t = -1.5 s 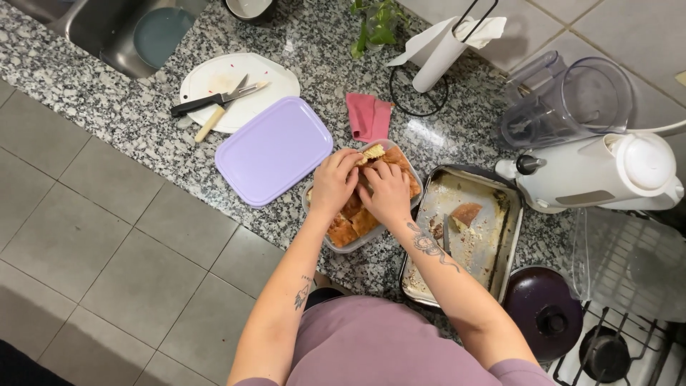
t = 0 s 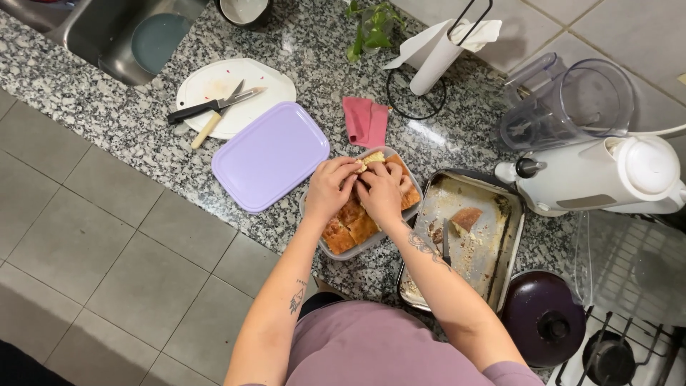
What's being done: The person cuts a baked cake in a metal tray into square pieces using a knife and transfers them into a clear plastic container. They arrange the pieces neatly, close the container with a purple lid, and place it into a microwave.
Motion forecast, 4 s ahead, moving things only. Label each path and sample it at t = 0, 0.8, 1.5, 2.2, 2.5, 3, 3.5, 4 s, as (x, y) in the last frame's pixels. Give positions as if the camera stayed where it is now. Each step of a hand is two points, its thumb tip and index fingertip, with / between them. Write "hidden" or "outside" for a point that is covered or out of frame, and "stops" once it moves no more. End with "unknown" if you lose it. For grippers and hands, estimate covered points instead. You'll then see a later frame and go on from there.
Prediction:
wedge-shaped cake piece: (464, 221) (464, 221) (464, 221) (480, 231) (490, 259) (449, 274) (451, 262) (468, 265)
black-handled serrated knife: (446, 242) (446, 242) (446, 242) (446, 242) (446, 242) (460, 276) (476, 264) (510, 262)
left hand: (355, 175)/(361, 167) (362, 192)/(365, 171) (363, 225)/(351, 194) (417, 271)/(412, 249) (448, 292)/(455, 264) (473, 294)/(458, 271) (462, 266)/(457, 257) (480, 270)/(471, 253)
right hand: (359, 184)/(363, 184) (384, 182)/(374, 158) (379, 211)/(384, 180) (482, 250)/(492, 229) (489, 273)/(489, 253) (467, 290)/(473, 275) (481, 292)/(487, 271) (529, 287)/(523, 273)

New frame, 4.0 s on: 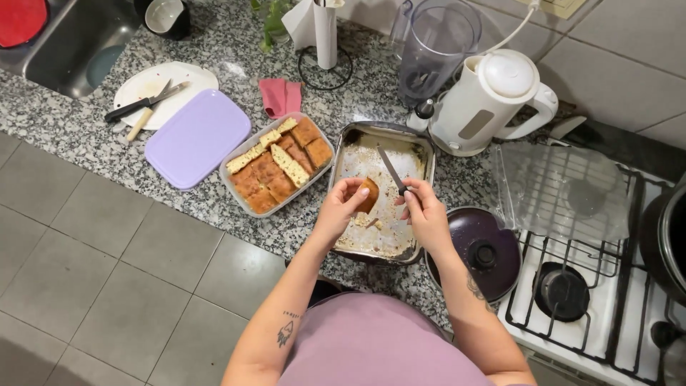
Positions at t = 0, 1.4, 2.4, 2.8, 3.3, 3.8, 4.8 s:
wedge-shaped cake piece: (367, 195) (393, 200) (388, 201) (387, 198) (387, 191) (373, 183) (378, 189)
black-handled serrated knife: (397, 180) (418, 184) (405, 188) (403, 183) (400, 176) (428, 181) (390, 178)
left hand: (366, 189)/(362, 180) (402, 192)/(409, 185) (399, 199)/(405, 191) (398, 197)/(401, 185) (403, 196)/(398, 176) (380, 180)/(373, 166) (389, 184)/(384, 172)
right hand: (410, 195)/(403, 184) (407, 209)/(417, 201) (404, 213)/(409, 212) (408, 196)/(409, 206) (405, 189)/(405, 204) (411, 183)/(428, 183) (389, 193)/(400, 209)

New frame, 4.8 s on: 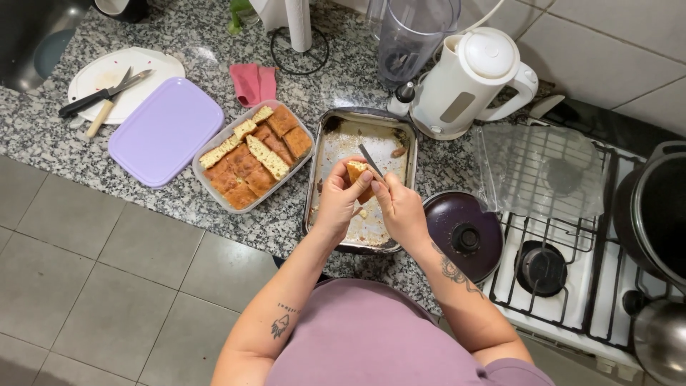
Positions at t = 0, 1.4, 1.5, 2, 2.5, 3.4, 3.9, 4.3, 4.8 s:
wedge-shaped cake piece: (360, 178) (318, 191) (313, 189) (247, 189) (228, 190) (243, 192) (251, 193) stops
black-handled serrated knife: (373, 165) (363, 176) stops
left hand: (371, 173)/(366, 160) (314, 191)/(306, 178) (306, 191)/(297, 175) (177, 179)/(169, 164) (211, 196)/(210, 188) (245, 192)/(231, 146) (254, 187)/(248, 154) (237, 180)/(229, 151) outside/(19, 253)
right hand: (371, 182)/(383, 197) (323, 218)/(319, 177) (307, 207)/(307, 176) (238, 187)/(238, 167) (218, 205)/(207, 178) (222, 135)/(226, 108) (223, 130)/(233, 103) (219, 132)/(230, 103) (29, 345)/outside

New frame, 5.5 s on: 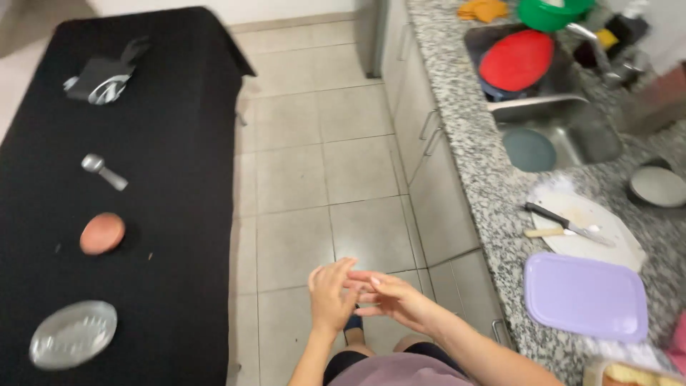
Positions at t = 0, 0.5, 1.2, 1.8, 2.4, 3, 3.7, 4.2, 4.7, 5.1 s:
purple plastic lid: (585, 297) (585, 297) (587, 289) (581, 290) (581, 174) (593, 191) (565, 263) outside outside outside
left hand: (361, 284)/(359, 263) (433, 217)/(441, 214) (572, 230)/(583, 228) (580, 221)/(579, 226) (680, 122)/outside (605, 116)/(605, 139) (599, 183)/(599, 204) (580, 310)/(573, 321) (663, 365)/(678, 363) (665, 366)/(678, 360)
right hand: (370, 281)/(352, 273) (565, 258)/(571, 250) (583, 290)/(588, 321) (580, 280)/(581, 304) (607, 144)/(626, 163) (612, 166)/(624, 187) (563, 256)/(573, 272) outside outside outside

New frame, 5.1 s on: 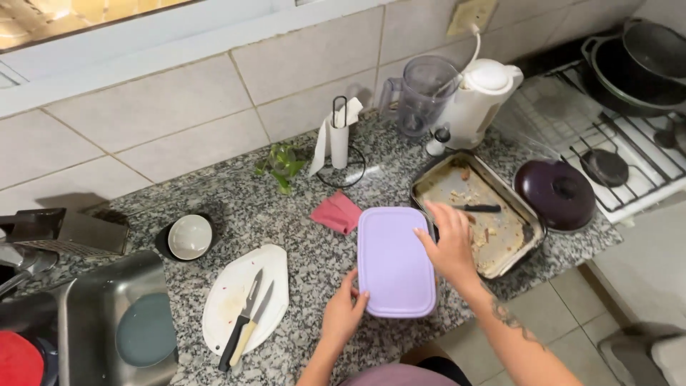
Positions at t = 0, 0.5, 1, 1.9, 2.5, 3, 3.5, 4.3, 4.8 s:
clear plastic container: (394, 266) (394, 266) (394, 266) (402, 265) (381, 277) (378, 276) (370, 266) (370, 266) (377, 270)
purple plastic lid: (396, 262) (394, 257) (390, 265) (400, 262) (381, 275) (379, 274) (376, 265) (368, 258) (376, 268)
left hand: (366, 293)/(356, 271) (367, 293)/(354, 279) (368, 307)/(350, 299) (395, 315)/(380, 318) (351, 320)/(335, 314) (348, 319)/(326, 312) (373, 266)/(342, 249) (353, 259)/(330, 246) (350, 335)/(347, 327)
right hand: (417, 231)/(426, 204) outside outside (408, 219)/(399, 209) (413, 236)/(409, 230) (387, 221)/(390, 223) (375, 243)/(362, 218) (367, 250)/(357, 218) (418, 249)/(420, 243)

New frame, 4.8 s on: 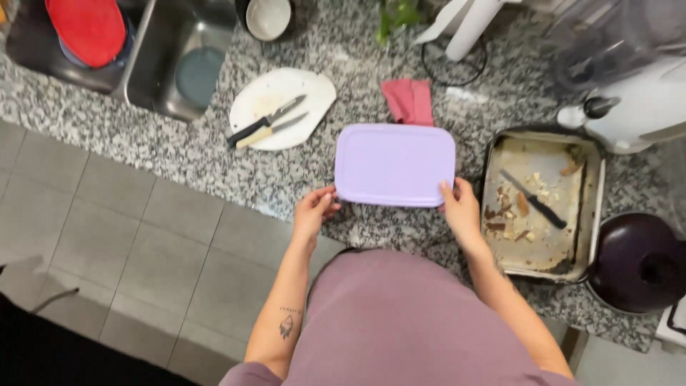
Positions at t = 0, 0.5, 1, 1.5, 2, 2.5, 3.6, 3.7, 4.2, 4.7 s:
clear plastic container: (394, 168) (392, 163) (390, 162) (390, 162) (390, 162) (390, 162) (425, 225) (437, 265) outside outside
purple plastic lid: (394, 164) (392, 159) (391, 163) (391, 156) (392, 157) (392, 157) (425, 223) (438, 261) outside outside
left hand: (329, 194)/(332, 187) (335, 183)/(326, 180) (387, 155)/(375, 122) (393, 152)/(374, 108) (393, 155)/(375, 113) (389, 152)/(373, 117) (383, 190)/(370, 201) (408, 221)/(386, 223) outside outside
right hand: (444, 180)/(452, 178) (446, 183)/(449, 177) (395, 163)/(407, 130) (385, 161)/(408, 117) (400, 159)/(408, 128) (424, 145)/(439, 123) (420, 261)/(455, 257) (427, 299)/(455, 294) outside outside

